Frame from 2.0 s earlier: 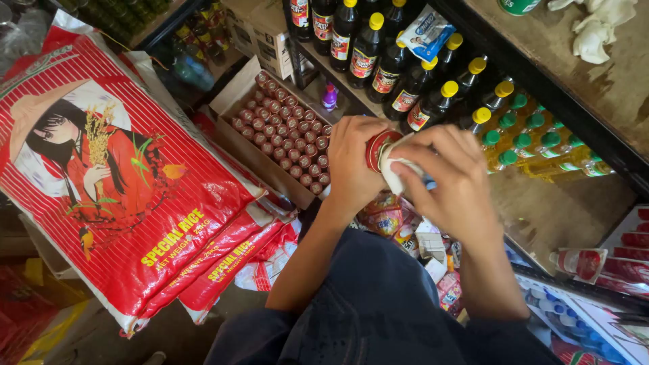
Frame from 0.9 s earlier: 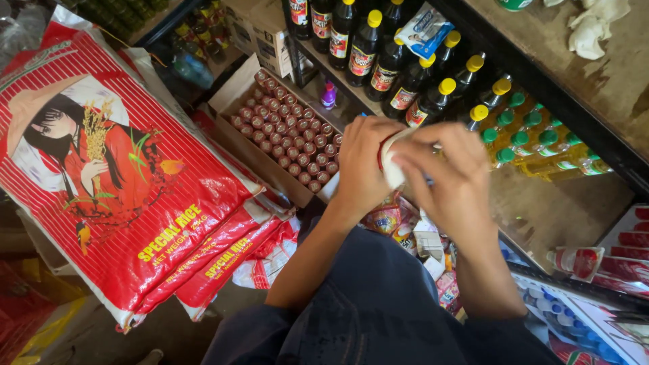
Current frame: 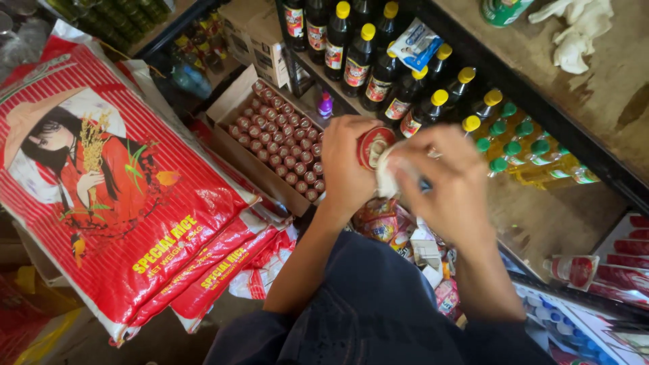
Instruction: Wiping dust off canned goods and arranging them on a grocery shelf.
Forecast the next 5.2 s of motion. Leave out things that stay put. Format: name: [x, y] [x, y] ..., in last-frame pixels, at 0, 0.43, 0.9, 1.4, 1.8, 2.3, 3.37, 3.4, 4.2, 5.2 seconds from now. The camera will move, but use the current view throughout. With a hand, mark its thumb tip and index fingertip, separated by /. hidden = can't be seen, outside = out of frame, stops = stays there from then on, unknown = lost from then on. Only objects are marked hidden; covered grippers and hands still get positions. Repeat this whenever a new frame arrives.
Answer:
red sardine can: [374, 148] [377, 148] [380, 151] [376, 156] [362, 134] [374, 143] [388, 134] [387, 134] [386, 131] [373, 129]
white wiping cloth: [386, 174] [384, 168] [394, 139] [391, 135] [402, 150] [408, 132] [398, 155] [401, 152] [387, 156] [375, 156]
left hand: [397, 145]/[376, 128] [404, 143]/[389, 130] [403, 138]/[389, 130] [400, 145]/[382, 135] [392, 138]/[356, 112] [357, 118]/[377, 124] [374, 104]/[399, 113] [373, 103]/[397, 112] [375, 102]/[397, 110] [358, 98]/[384, 109]
right hand: [393, 162]/[392, 161] [386, 156]/[384, 155] [398, 133]/[398, 133] [387, 147]/[382, 149] [411, 152]/[417, 136] [402, 151]/[403, 144] [398, 153]/[398, 150] [400, 153]/[400, 149] [389, 160]/[385, 161] [377, 160]/[376, 163]

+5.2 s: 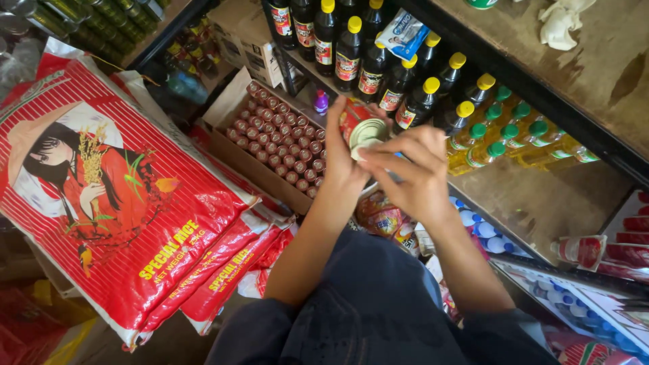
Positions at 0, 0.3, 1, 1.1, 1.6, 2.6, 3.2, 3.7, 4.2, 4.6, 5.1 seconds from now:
red sardine can: [362, 127] [367, 130] [364, 138] [363, 138] [357, 141] [359, 132] [373, 130] [452, 99] [646, 8] outside outside
white wiping cloth: [361, 153] [359, 147] [364, 157] [373, 143] [360, 146] [374, 134] [375, 151] [488, 140] [625, 87] [609, 91] [610, 90]
left hand: [345, 97]/[372, 106] [354, 108]/[380, 114] [350, 108]/[373, 116] [348, 110]/[371, 118] [341, 113]/[364, 120] [342, 102]/[364, 109] [358, 101]/[385, 111] [458, 65]/[460, 77] outside outside [587, 26]/outside
right hand: [364, 158]/[362, 160] [360, 156]/[358, 159] [362, 160]/[361, 161] [370, 151]/[371, 154] [355, 155]/[355, 156] [368, 144]/[371, 139] [376, 159]/[377, 157] [478, 136]/[488, 130] [626, 85]/[637, 74] [600, 81]/[610, 77] [604, 81]/[609, 75]

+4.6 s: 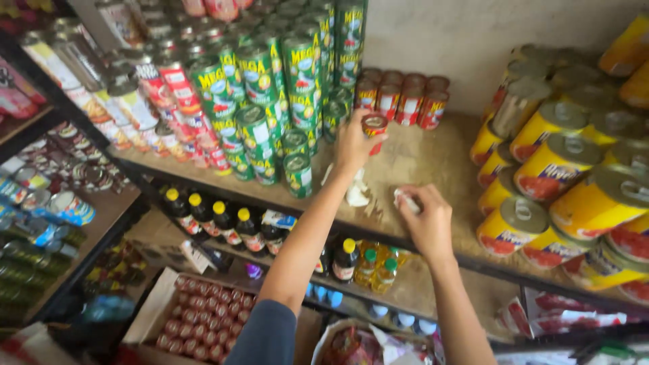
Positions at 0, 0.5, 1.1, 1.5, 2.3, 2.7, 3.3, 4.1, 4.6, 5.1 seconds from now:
red sardine can: [373, 132] [371, 123] [364, 109] [364, 102] hidden hidden hidden hidden hidden hidden
white wiping cloth: [406, 201] [405, 200] [407, 201] [409, 201] [308, 241] [218, 295] [216, 296] [259, 307] [256, 296] [214, 291]
red sardine can: hidden hidden hidden hidden hidden hidden hidden [199, 298] [187, 284] [206, 290]
left hand: [389, 137]/[370, 114] [386, 155]/[386, 138] [377, 137]/[375, 122] [379, 135]/[374, 118] [309, 249]/[299, 231] [208, 305]/[205, 291] [191, 311]/[189, 310] [204, 306]/[201, 292] [191, 284]/[175, 282] [187, 292]/[196, 282]
right hand: [397, 197]/[400, 192] [398, 197]/[399, 192] [400, 198]/[398, 196] [402, 197]/[400, 194] [315, 241]/[312, 231] [224, 301]/[221, 278] [218, 300]/[215, 284] [261, 311]/[258, 300] [258, 299]/[256, 287] [221, 297]/[207, 285]

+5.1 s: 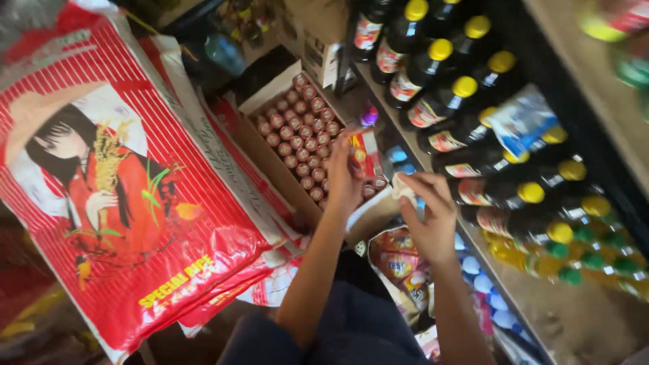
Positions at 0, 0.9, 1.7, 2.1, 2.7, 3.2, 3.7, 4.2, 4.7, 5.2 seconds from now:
white wiping cloth: [403, 188] [515, 303] [501, 353] [518, 355] [536, 330] [554, 331] [572, 344] [543, 342] [503, 349] [466, 342]
red sardine can: [364, 154] [480, 293] [504, 294] [530, 308] [499, 314] [498, 320] [503, 328] [491, 326] [481, 318] [471, 312]
left hand: [347, 142]/[356, 134] [488, 271]/[489, 244] [514, 285]/[506, 255] [535, 295]/[534, 270] [511, 293]/[513, 272] [503, 290]/[507, 284] [520, 307]/[522, 288] [504, 300]/[517, 276] [489, 301]/[488, 278] [465, 300]/[482, 276]
right hand: [401, 197]/[401, 176] [505, 308]/[531, 290] [493, 353]/[502, 349] [510, 359]/[517, 356] [544, 339]/[540, 332] [556, 337]/[559, 322] [572, 352]/[575, 340] [541, 353]/[537, 349] outside/[506, 349] [461, 364]/[457, 354]

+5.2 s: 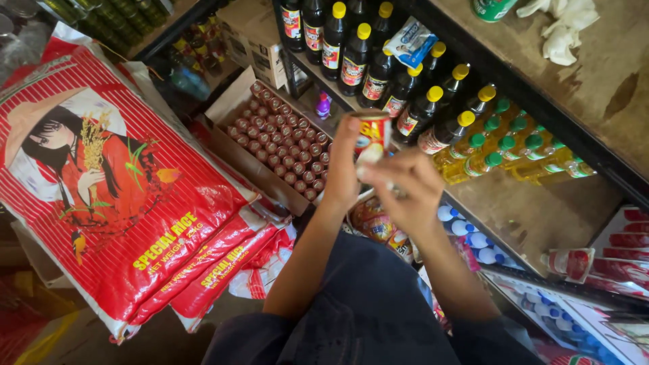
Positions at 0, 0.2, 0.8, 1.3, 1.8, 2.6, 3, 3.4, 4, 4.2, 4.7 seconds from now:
white wiping cloth: [369, 158] [379, 141] [385, 133] [381, 139] [377, 151] [390, 110] [371, 86] [333, 69] [288, 48] [272, 48] [272, 30]
red sardine can: [371, 142] [374, 152] [376, 163] [376, 152] [378, 134] [384, 147] [368, 127] [331, 94] [299, 62] [287, 58] [285, 63]
left hand: [357, 123]/[374, 117] [366, 123]/[379, 118] [367, 131]/[376, 122] [361, 119]/[375, 121] [368, 109]/[384, 115] [374, 113]/[389, 108] [359, 99]/[363, 102] [314, 60]/[326, 73] [282, 32]/[300, 37] [267, 33]/[283, 37] [274, 33]/[287, 35]
right hand: [371, 177]/[368, 172] [381, 150]/[382, 147] [384, 141]/[389, 131] [389, 149]/[388, 147] [381, 166]/[375, 166] [395, 119]/[393, 114] [372, 93]/[372, 88] [340, 72]/[336, 65] [293, 54]/[296, 55] [281, 51]/[280, 53] [278, 32]/[277, 28]

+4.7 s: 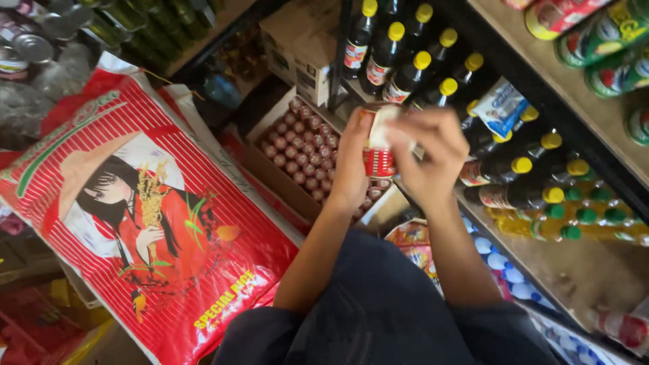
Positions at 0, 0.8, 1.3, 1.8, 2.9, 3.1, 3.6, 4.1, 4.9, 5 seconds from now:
white wiping cloth: [383, 127] [381, 149] [394, 132] [408, 123] [383, 172] [410, 126] [420, 128] [416, 134] [401, 135] [400, 136]
red sardine can: [379, 146] [379, 137] [385, 153] [398, 160] [384, 137] [401, 159] [406, 167] [401, 163] [392, 151] [393, 156]
left hand: [374, 114]/[383, 111] [359, 115]/[370, 108] [375, 119]/[391, 111] [382, 131]/[400, 130] [373, 119]/[380, 110] [391, 128]/[398, 117] [403, 134]/[417, 127] [401, 134]/[407, 125] [381, 119]/[392, 117] [389, 121]/[400, 119]
right hand: [392, 132]/[389, 123] [392, 159]/[386, 153] [403, 142]/[399, 135] [416, 132]/[416, 125] [385, 180]/[386, 175] [413, 135]/[417, 126] [419, 135]/[425, 125] [417, 143]/[421, 137] [404, 141]/[410, 135] [401, 146]/[407, 137]

